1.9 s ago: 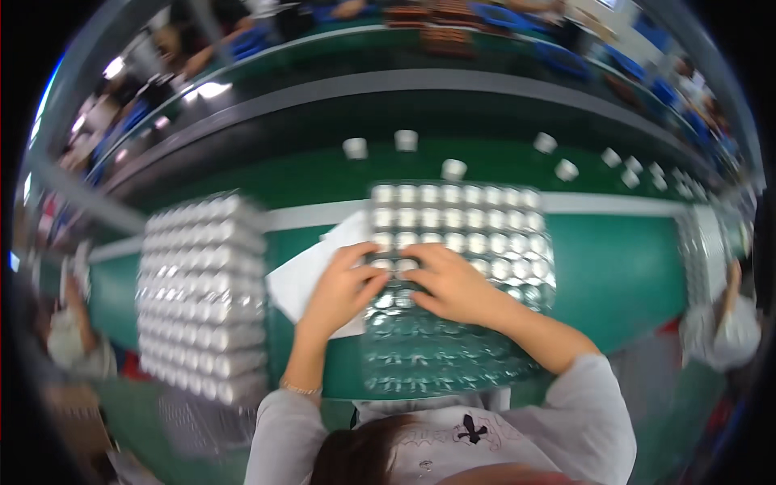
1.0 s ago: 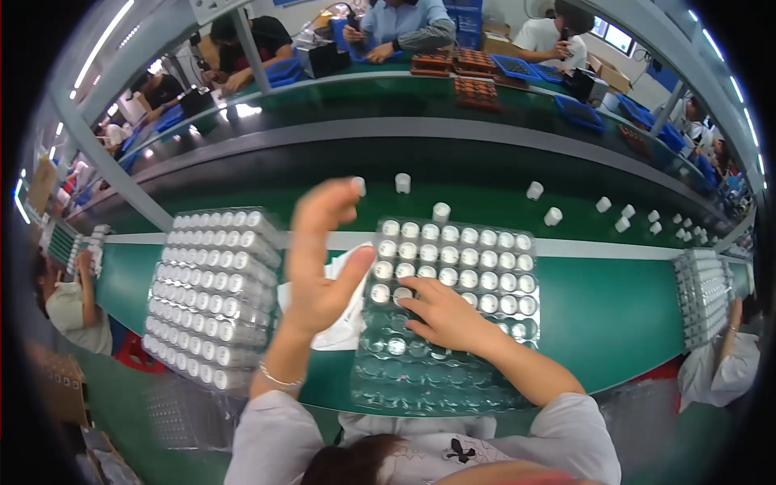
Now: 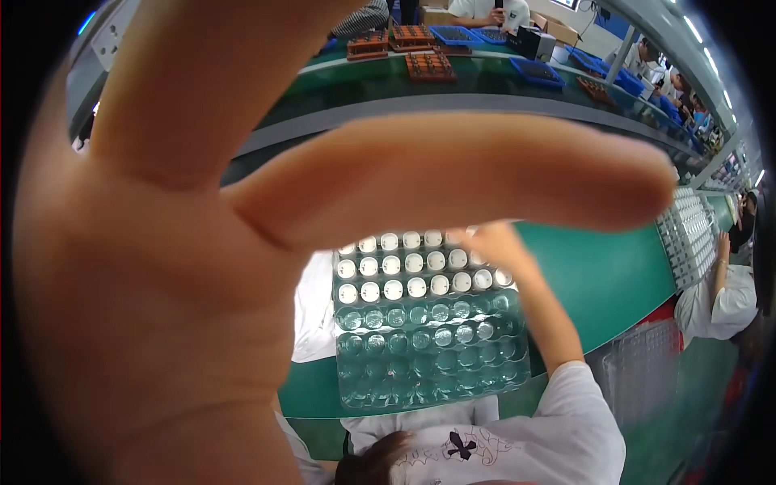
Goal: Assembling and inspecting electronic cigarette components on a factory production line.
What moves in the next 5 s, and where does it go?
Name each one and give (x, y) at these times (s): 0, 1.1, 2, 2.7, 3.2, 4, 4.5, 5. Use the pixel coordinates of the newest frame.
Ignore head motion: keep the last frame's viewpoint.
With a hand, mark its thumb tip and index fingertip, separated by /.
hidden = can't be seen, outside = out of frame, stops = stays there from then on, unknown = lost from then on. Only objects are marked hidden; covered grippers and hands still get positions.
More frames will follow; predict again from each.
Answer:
white e-cigarette pod: hidden (419, 153) (393, 168) (409, 180) (405, 175) (399, 192) stops
white e-cigarette pod: hidden (429, 143) (451, 167) (474, 176) (468, 172) (454, 188) (453, 180) (450, 179)
left hand: (80, 409)/(53, 371) (411, 199)/(404, 147) (399, 201)/(368, 128) (416, 222)/(385, 151) (406, 210)/(390, 155) (392, 188)/(395, 169) (383, 173)/(392, 170) (381, 182)/(382, 168)
right hand: (460, 226)/(455, 205) (427, 160)/(425, 147) (463, 192)/(467, 117) (473, 208)/(478, 149) (469, 199)/(479, 173) (488, 181)/(459, 159) (487, 162)/(449, 157) (484, 166)/(451, 155)

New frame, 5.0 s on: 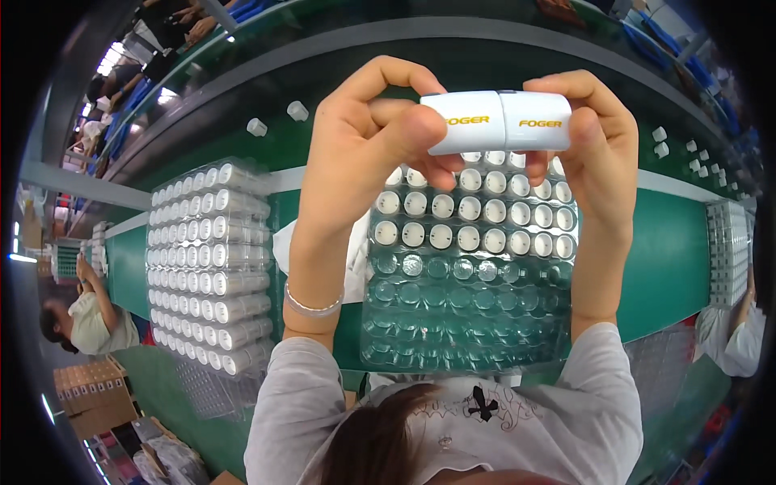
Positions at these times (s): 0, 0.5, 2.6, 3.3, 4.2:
white e-cigarette pod: (463, 122) (441, 99) (387, 245) (386, 262) (386, 262)
white e-cigarette pod: (537, 121) (503, 110) (411, 260) hidden hidden
left hand: (439, 110)/(437, 91) (457, 106)/(434, 80) (372, 240)/(384, 226) (374, 251)/(373, 236) unknown
right hand: (579, 114)/(527, 88) (512, 121)/(507, 91) (421, 241)/(398, 230) (408, 267)/(401, 248) (480, 230)/(475, 203)

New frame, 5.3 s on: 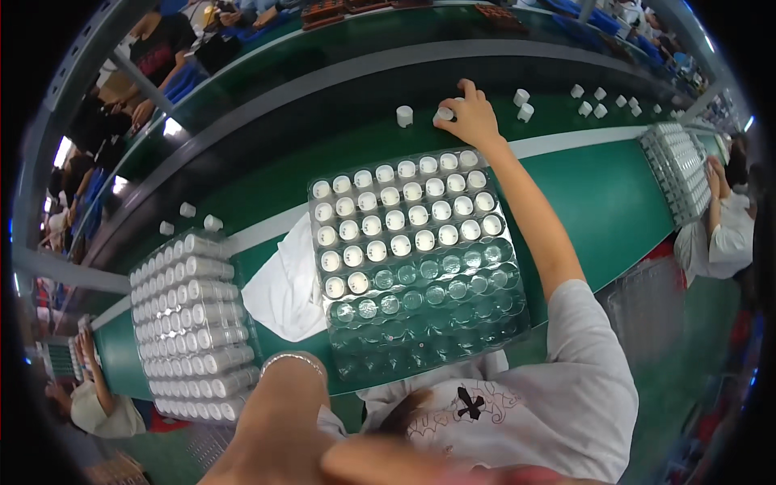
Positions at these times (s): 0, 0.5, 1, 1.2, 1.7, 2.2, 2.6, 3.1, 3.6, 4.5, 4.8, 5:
white e-cigarette pod: (445, 115) (361, 144) (269, 186) (275, 186) (293, 182) (298, 181) (289, 176) (289, 175) (288, 185) (286, 159) (335, 138) (328, 138)
white e-cigarette pod: hidden hidden (344, 134) (357, 146) (374, 143) (358, 150) (341, 153) (344, 152) (353, 159) (343, 148) (397, 106) (395, 105)
left hand: outside (357, 175)/(342, 130) (296, 197)/(234, 161) (310, 207)/(253, 160) (318, 201)/(273, 155) (319, 193)/(298, 148) (314, 186)/(299, 146) (278, 171)/(292, 157) (272, 198)/(288, 164) (296, 149)/(283, 139) (340, 170)/(303, 135) (342, 171)/(307, 139)
right hand: (435, 127)/(442, 111) (356, 147)/(343, 131) (322, 168)/(300, 92) (337, 183)/(314, 104) (354, 183)/(334, 109) (341, 178)/(318, 139) (340, 169)/(312, 143) (335, 147)/(325, 142) (348, 160)/(329, 148) (332, 173)/(326, 137) (364, 143)/(364, 111) (361, 142)/(362, 109)

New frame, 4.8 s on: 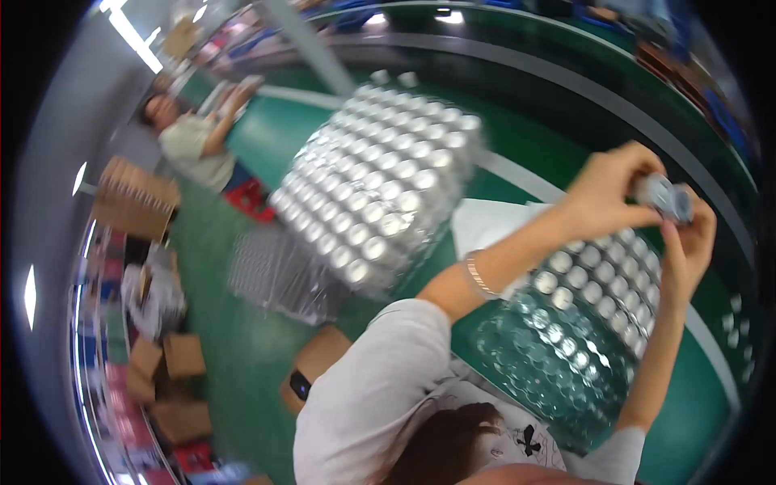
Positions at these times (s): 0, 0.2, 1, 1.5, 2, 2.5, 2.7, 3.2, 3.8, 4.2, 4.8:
white e-cigarette pod: (655, 192) (651, 188) (688, 114) hidden (187, 114) (522, 109) (628, 154) (667, 195) (680, 220) (684, 211) (587, 300)
white e-cigarette pod: (679, 206) (675, 204) (666, 197) (660, 193) (634, 204) (642, 207) (648, 192) (685, 211) (700, 236) (702, 236) (603, 318)
left hand: (646, 219)/(648, 168) (650, 223)/(651, 176) (614, 145)/(609, 15) unknown
right hand: (660, 214)/(679, 197) (658, 211)/(680, 194) (656, 207)/(675, 184) (647, 206)/(666, 179) (622, 221)/(641, 189) (615, 217)/(633, 185) (635, 203)/(654, 182) (670, 217)/(692, 202) (677, 241)/(713, 224) (682, 263)/(725, 244) (600, 315)/(607, 289)

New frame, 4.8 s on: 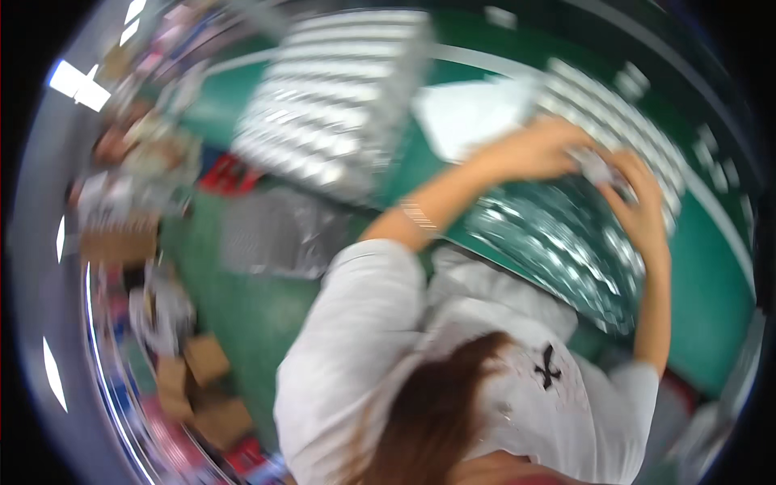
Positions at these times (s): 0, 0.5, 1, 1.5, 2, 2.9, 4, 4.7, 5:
white e-cigarette pod: (587, 161) (577, 160) (576, 162) (572, 165) (567, 169) (575, 172) stops
white e-cigarette pod: (610, 179) (599, 178) (597, 181) (594, 187) stops
white e-cigarette pod: hidden (695, 140) (695, 140) (695, 140) (695, 140) (695, 140) (695, 140) (695, 140) (657, 76)
white e-cigarette pod: hidden (697, 118) (697, 118) (697, 118) (697, 118) (697, 118) (697, 118) (674, 66) (662, 77)
left hand: (570, 164)/(590, 146) (573, 179)/(585, 162) (576, 180)/(580, 170) (562, 179)/(568, 169) (558, 175)/(569, 163) (435, 78)/(336, 7) (542, 37)/(536, 4) (503, 62)/(507, 8) (539, 80)/(552, 31)
right hand: (607, 182)/(606, 151) (603, 187)/(599, 159) (602, 189)/(600, 165) (480, 384)/(461, 356) (399, 404)/(387, 389) (572, 291)/(572, 276) (677, 130)/(685, 115) (662, 76)/(672, 73) (639, 81)/(648, 78)

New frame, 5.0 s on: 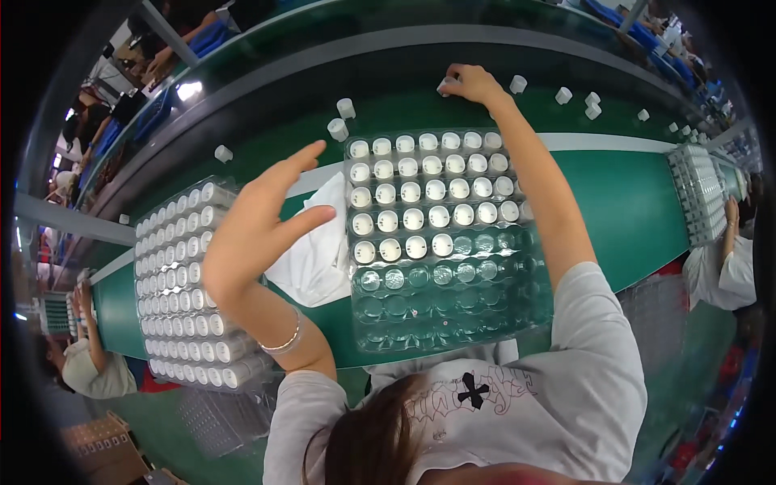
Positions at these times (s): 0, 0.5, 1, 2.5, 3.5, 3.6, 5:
white e-cigarette pod: (445, 87) (367, 95) (354, 111) (364, 131) (314, 108) (319, 110) (380, 126)
white e-cigarette pod: (453, 79) (442, 82) (363, 113) hidden (332, 163) (343, 154) (375, 187)
left hand: (329, 207)/(318, 142) (368, 123)/(367, 67) (360, 126)/(310, 48) (373, 148)/(273, 78) (289, 90)/(290, 68) (293, 90)/(296, 73) (408, 133)/(345, 64)
right hand: (440, 88)/(448, 77) (395, 107)/(382, 53) (411, 148)/(420, 43) (393, 112)/(373, 21) (420, 109)/(420, 48) (421, 101)/(415, 52) (411, 132)/(450, 88)

